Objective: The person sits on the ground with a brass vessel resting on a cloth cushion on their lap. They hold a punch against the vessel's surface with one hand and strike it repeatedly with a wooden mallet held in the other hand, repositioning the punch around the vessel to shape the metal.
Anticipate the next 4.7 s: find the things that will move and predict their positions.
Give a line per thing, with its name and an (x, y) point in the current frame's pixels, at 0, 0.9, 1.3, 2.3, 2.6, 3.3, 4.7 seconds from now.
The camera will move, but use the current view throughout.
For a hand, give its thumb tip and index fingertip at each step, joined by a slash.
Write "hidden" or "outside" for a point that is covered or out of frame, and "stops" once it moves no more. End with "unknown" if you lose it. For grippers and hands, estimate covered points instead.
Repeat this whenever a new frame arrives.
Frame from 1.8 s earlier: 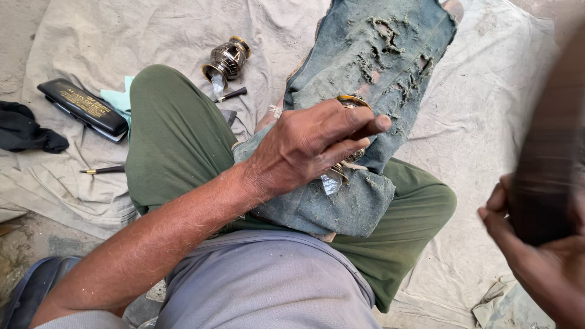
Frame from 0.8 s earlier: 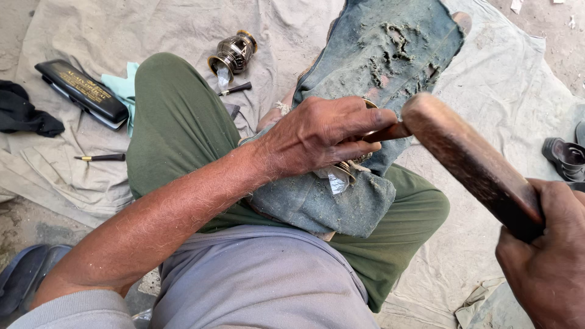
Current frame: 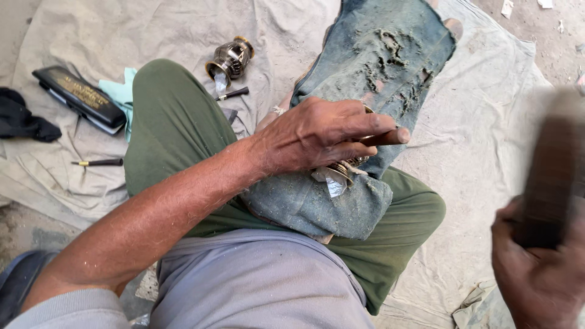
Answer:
wooden mallet: (551, 174) (463, 155) (474, 137) (562, 122) (474, 161) (502, 162) (513, 92)
metal punch: (384, 138) (364, 133) (365, 128) (371, 129) (370, 132) (373, 133) (355, 121)
left hand: (375, 155)/(395, 134) (365, 149)/(373, 116) (364, 149)/(376, 119) (365, 151)/(384, 121) (366, 150)/(384, 114) (367, 152)/(386, 124) (357, 147)/(363, 112)
right hand: (502, 221)/(520, 212) (515, 200)/(536, 177) (514, 190)/(530, 147) (518, 201)/(528, 163) (527, 215)/(536, 178) (517, 212)/(536, 182) (523, 172)/(527, 132)

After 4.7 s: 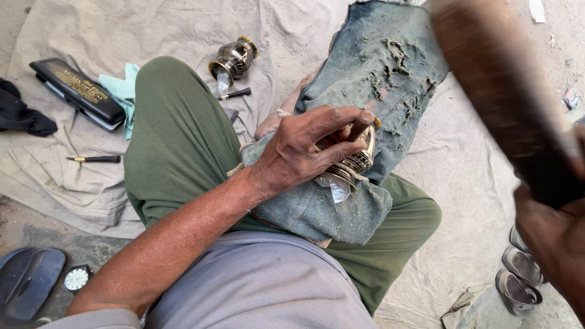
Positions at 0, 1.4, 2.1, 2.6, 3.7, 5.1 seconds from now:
wooden mallet: (512, 105) (459, 147) (574, 128) (548, 122) (402, 231) (438, 205)
metal punch: (358, 128) (362, 134) (364, 131) (363, 129) (395, 164) (387, 139)
left hand: (358, 153)/(367, 119) (363, 158)/(374, 124) (362, 156)/(377, 125) (362, 154)/(374, 123) (374, 174)/(401, 156) (365, 152)/(391, 133)
right hand: (520, 183)/(525, 145) (520, 209)/(528, 178) (523, 204)/(534, 175) (517, 193)/(542, 175) (349, 248)/(370, 236) (393, 236)/(410, 220)

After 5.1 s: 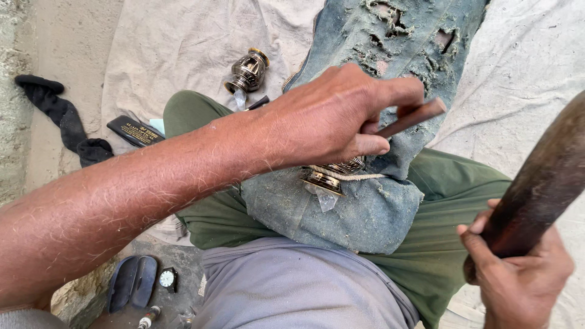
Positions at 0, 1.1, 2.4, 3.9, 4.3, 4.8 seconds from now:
wooden mallet: (537, 187) (566, 183) outside outside (545, 76) outside
left hand: (384, 141)/(413, 110) (392, 156)/(415, 117) (391, 151)/(419, 110) (390, 149)/(424, 96) (388, 150)/(419, 90) (391, 149)/(419, 96)
right hand: (469, 233)/(493, 211) (500, 208)/(517, 188) (519, 175)/(537, 143) (551, 161)/outside (550, 162)/(567, 132) (539, 152)/(561, 108)

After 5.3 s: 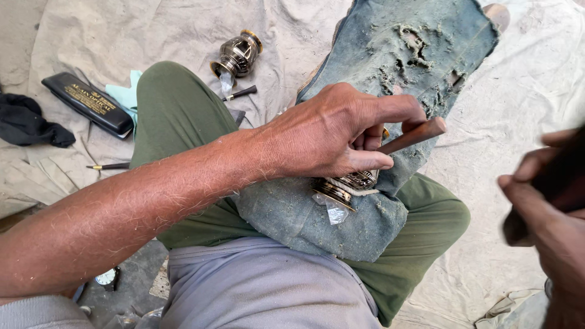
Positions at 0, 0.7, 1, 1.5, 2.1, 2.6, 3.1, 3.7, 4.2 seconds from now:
wooden mallet: (559, 183) (540, 208) (547, 211) (431, 249) (465, 238) (471, 229) (474, 203) (540, 250) (559, 247)
metal punch: (411, 136) (410, 135) (358, 71) (395, 125) (410, 166) (407, 181) (411, 170) (410, 161) (407, 158)
left hand: (386, 167)/(424, 120) (383, 166)/(421, 119) (357, 118)/(362, 45) (376, 157)/(407, 108) (381, 180)/(418, 161) (373, 190)/(410, 175) (382, 187)/(417, 162) (387, 181)/(415, 156) (386, 182)/(436, 151)
right hand: (508, 180)/(537, 158) (517, 178)/(540, 167) (489, 207)/(523, 186) (431, 253)/(427, 232) (386, 250)/(420, 237) (416, 243)/(439, 235) (446, 242)/(471, 227) (494, 228)/(512, 208) (499, 234)/(526, 227)

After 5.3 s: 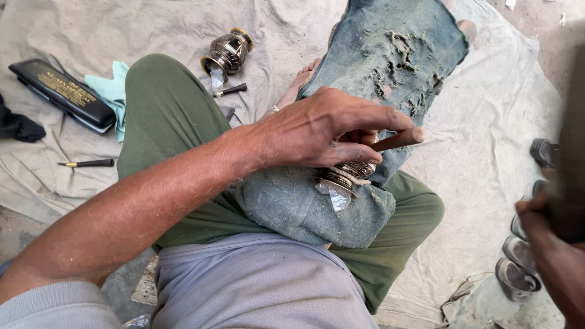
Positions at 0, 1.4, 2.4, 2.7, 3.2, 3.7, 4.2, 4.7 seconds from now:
wooden mallet: (572, 146) (467, 143) (428, 148) (434, 159) (419, 160) (444, 198) (429, 231) (413, 219)
metal punch: (395, 141) (349, 114) (305, 126) (308, 126) (308, 126) (379, 144) (401, 163) (398, 172)
engraved brass vessel: (353, 168) (353, 168) (357, 153) (357, 152) (357, 153) (354, 189) stops
left hand: (377, 166)/(415, 131) (353, 141)/(363, 104) (312, 154)/(314, 115) (306, 152)/(313, 120) (308, 154)/(317, 120) (364, 169)/(392, 133) (380, 179)/(414, 155) (398, 175)/(415, 167)
right hand: (534, 208)/(552, 196) (494, 199)/(511, 172) (372, 190)/(384, 164) (370, 208)/(385, 185) (359, 203)/(373, 178) (382, 231)/(408, 206) (369, 252)/(390, 239) (373, 252)/(396, 248)

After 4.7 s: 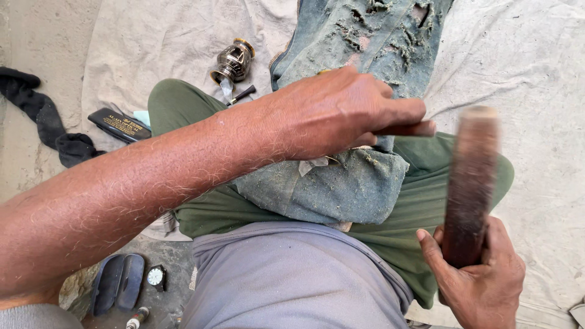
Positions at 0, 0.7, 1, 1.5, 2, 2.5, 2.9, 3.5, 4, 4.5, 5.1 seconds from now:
wooden mallet: (471, 190) (506, 202) (455, 197) (473, 204) (508, 233) (461, 208) (461, 196) (511, 140) (555, 161) (554, 191) (541, 195)
metal punch: (404, 129) (406, 136) (406, 136) (406, 139) (406, 141) (405, 143) (389, 109) (395, 118) (404, 122) (406, 126) (406, 129)
left hand: (404, 132)/(424, 119) (385, 141)/(407, 125) (378, 145)/(403, 124) (391, 143)/(399, 131) (373, 144)/(402, 128) (375, 152)/(408, 135) (375, 135)/(409, 93) (378, 136)/(410, 104) (384, 133)/(426, 112) (381, 146)/(432, 115) (382, 150)/(429, 118)
right hand: (424, 235)/(455, 228) (428, 229)/(448, 231) (419, 233)/(438, 236) (417, 230)/(437, 230) (414, 242)/(433, 239) (404, 240)/(422, 238) (425, 228)/(445, 210) (443, 200)/(481, 185) (455, 213)/(483, 211) (444, 229)/(472, 223) (441, 229)/(463, 229)

